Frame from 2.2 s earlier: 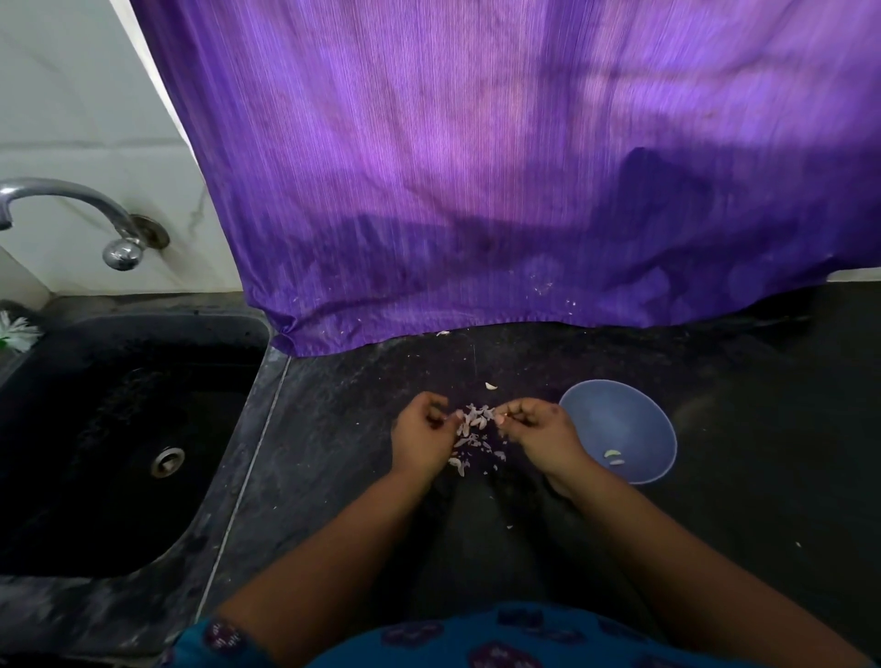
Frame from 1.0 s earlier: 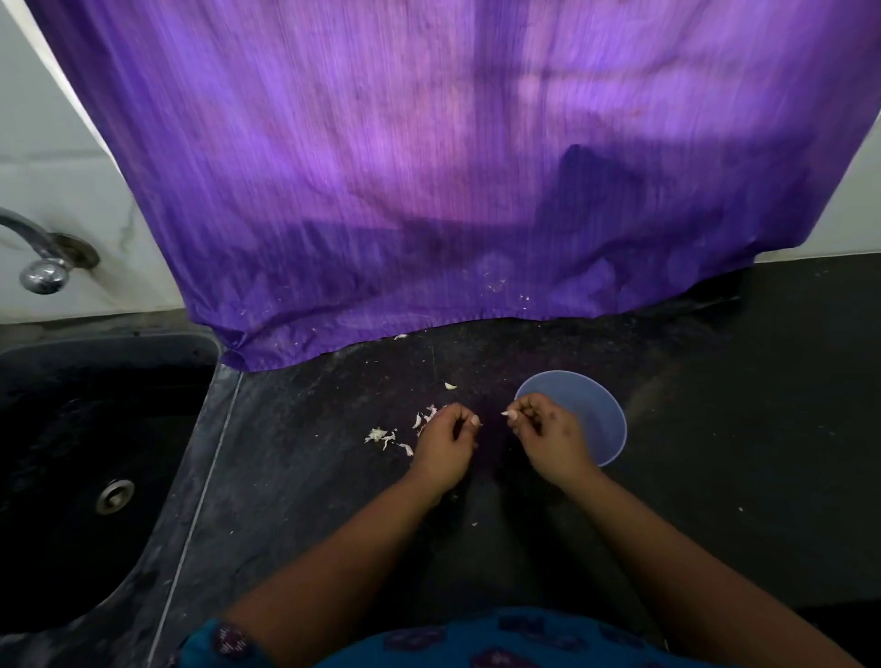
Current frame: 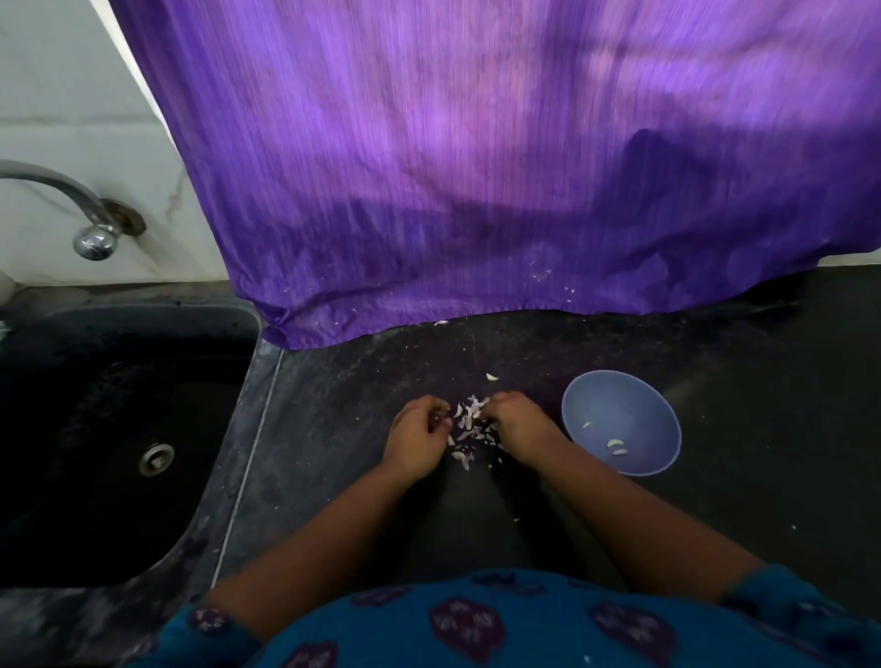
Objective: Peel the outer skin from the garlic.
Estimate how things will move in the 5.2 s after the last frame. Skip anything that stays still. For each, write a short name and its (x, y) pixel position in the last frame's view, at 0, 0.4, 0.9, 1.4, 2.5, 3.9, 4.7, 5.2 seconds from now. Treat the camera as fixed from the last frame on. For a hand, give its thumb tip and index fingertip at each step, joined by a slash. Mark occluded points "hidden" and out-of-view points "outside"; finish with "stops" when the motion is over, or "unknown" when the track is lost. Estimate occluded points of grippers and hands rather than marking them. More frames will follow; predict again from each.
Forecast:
left hand: (446, 420)/(448, 410) (443, 412)/(444, 411) (431, 414)/(434, 414) (463, 406)/(459, 403) (459, 408)/(453, 400) (457, 400)/(459, 388) (451, 381)/(456, 385) (451, 392)/(457, 380)
right hand: (498, 419)/(476, 410) (491, 417)/(476, 407) (477, 402)/(471, 398) (461, 411)/(457, 409) (487, 401)/(487, 398) (494, 400)/(487, 381) (460, 390)/(462, 376) (465, 385)/(464, 382)

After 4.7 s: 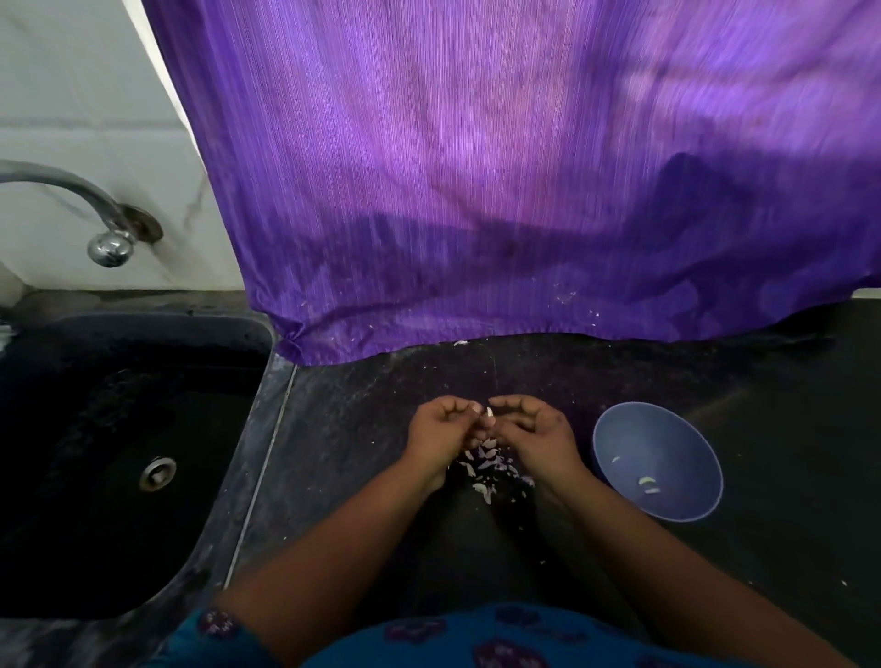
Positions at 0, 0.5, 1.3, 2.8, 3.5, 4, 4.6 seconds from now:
small garlic clove: (489, 412) (490, 417) (495, 412) (492, 409) (493, 416) (495, 422) (494, 434)
left hand: (476, 408)/(482, 413) (475, 420)/(481, 407) (492, 417)/(496, 415) (488, 418)/(493, 408) (492, 422)/(496, 411) (492, 426)/(498, 417) (494, 441)/(501, 435)
right hand: (487, 420)/(489, 404) (491, 414)/(490, 411) (494, 411)/(497, 412) (499, 419)/(511, 404) (493, 422)/(520, 395) (496, 422)/(522, 399) (512, 433)/(515, 418)

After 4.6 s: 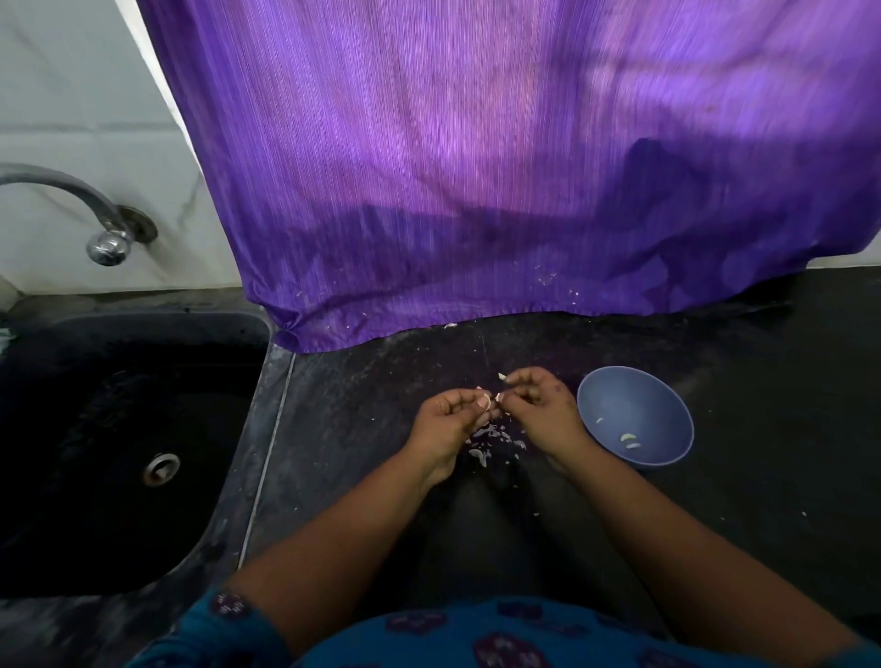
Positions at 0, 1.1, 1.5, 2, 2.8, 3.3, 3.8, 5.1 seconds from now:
right hand: (502, 396)/(504, 382) (494, 410)/(503, 416) (493, 405)/(494, 410) (493, 403)/(493, 401) (503, 395)/(497, 397) (500, 404)/(502, 405) stops

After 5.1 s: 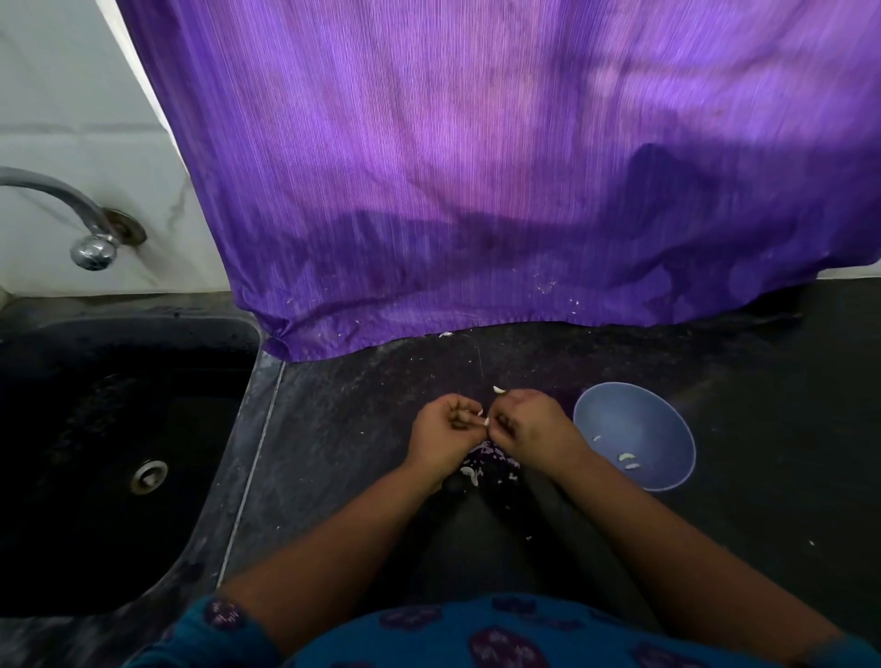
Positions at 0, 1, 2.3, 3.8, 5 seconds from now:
left hand: (484, 433)/(483, 412) (489, 419)/(492, 408) (484, 414)/(487, 404) (485, 417)/(489, 408) (479, 410)/(484, 402)
right hand: (493, 425)/(497, 424) (498, 411)/(491, 418) (491, 411)/(489, 409) (491, 415)/(491, 403) (499, 425)/(500, 424)

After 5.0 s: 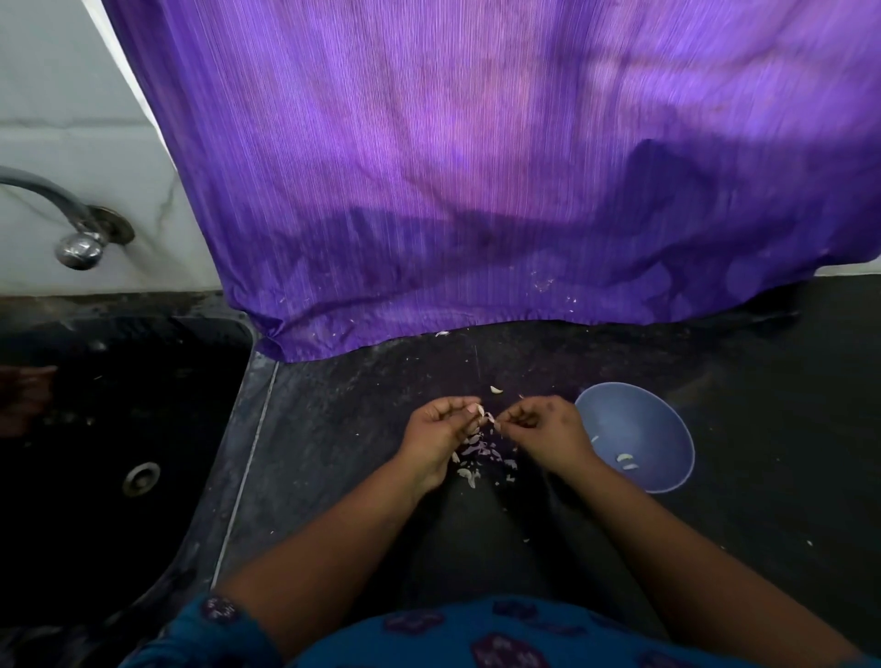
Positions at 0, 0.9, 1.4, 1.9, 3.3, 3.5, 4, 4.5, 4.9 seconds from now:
right hand: (497, 426)/(497, 425) (489, 419)/(507, 398) (487, 423)/(505, 395) (496, 414)/(508, 391) (489, 409)/(484, 416) (498, 402)/(489, 412) (493, 416)/(492, 409) (487, 414)/(486, 413) (492, 411)/(489, 415)

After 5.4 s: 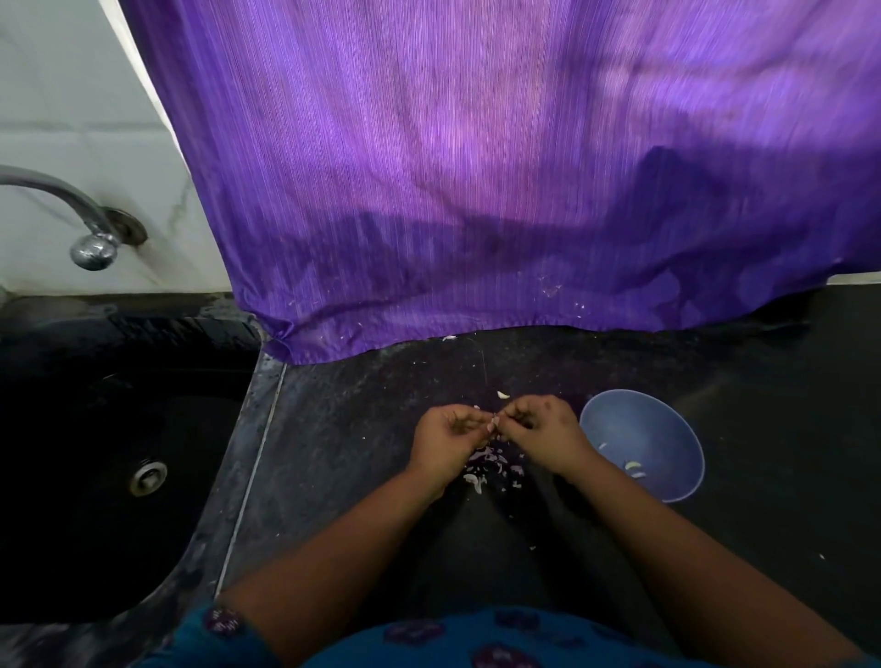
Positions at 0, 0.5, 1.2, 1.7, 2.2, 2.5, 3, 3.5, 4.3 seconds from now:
left hand: (494, 427)/(499, 420) (493, 426)/(497, 421) (482, 411)/(487, 404) (486, 418)/(493, 413) (489, 422)/(492, 420) (486, 421)/(486, 421) (488, 416)/(490, 414) (482, 413)/(491, 411) (484, 422)/(483, 406)
right hand: (497, 420)/(493, 427) (497, 421)/(497, 424) (492, 415)/(495, 408) (488, 423)/(491, 417) (491, 422)/(493, 425) (487, 429)/(483, 429) (492, 419)/(490, 427) (499, 414)/(491, 426) (491, 425)/(509, 417)

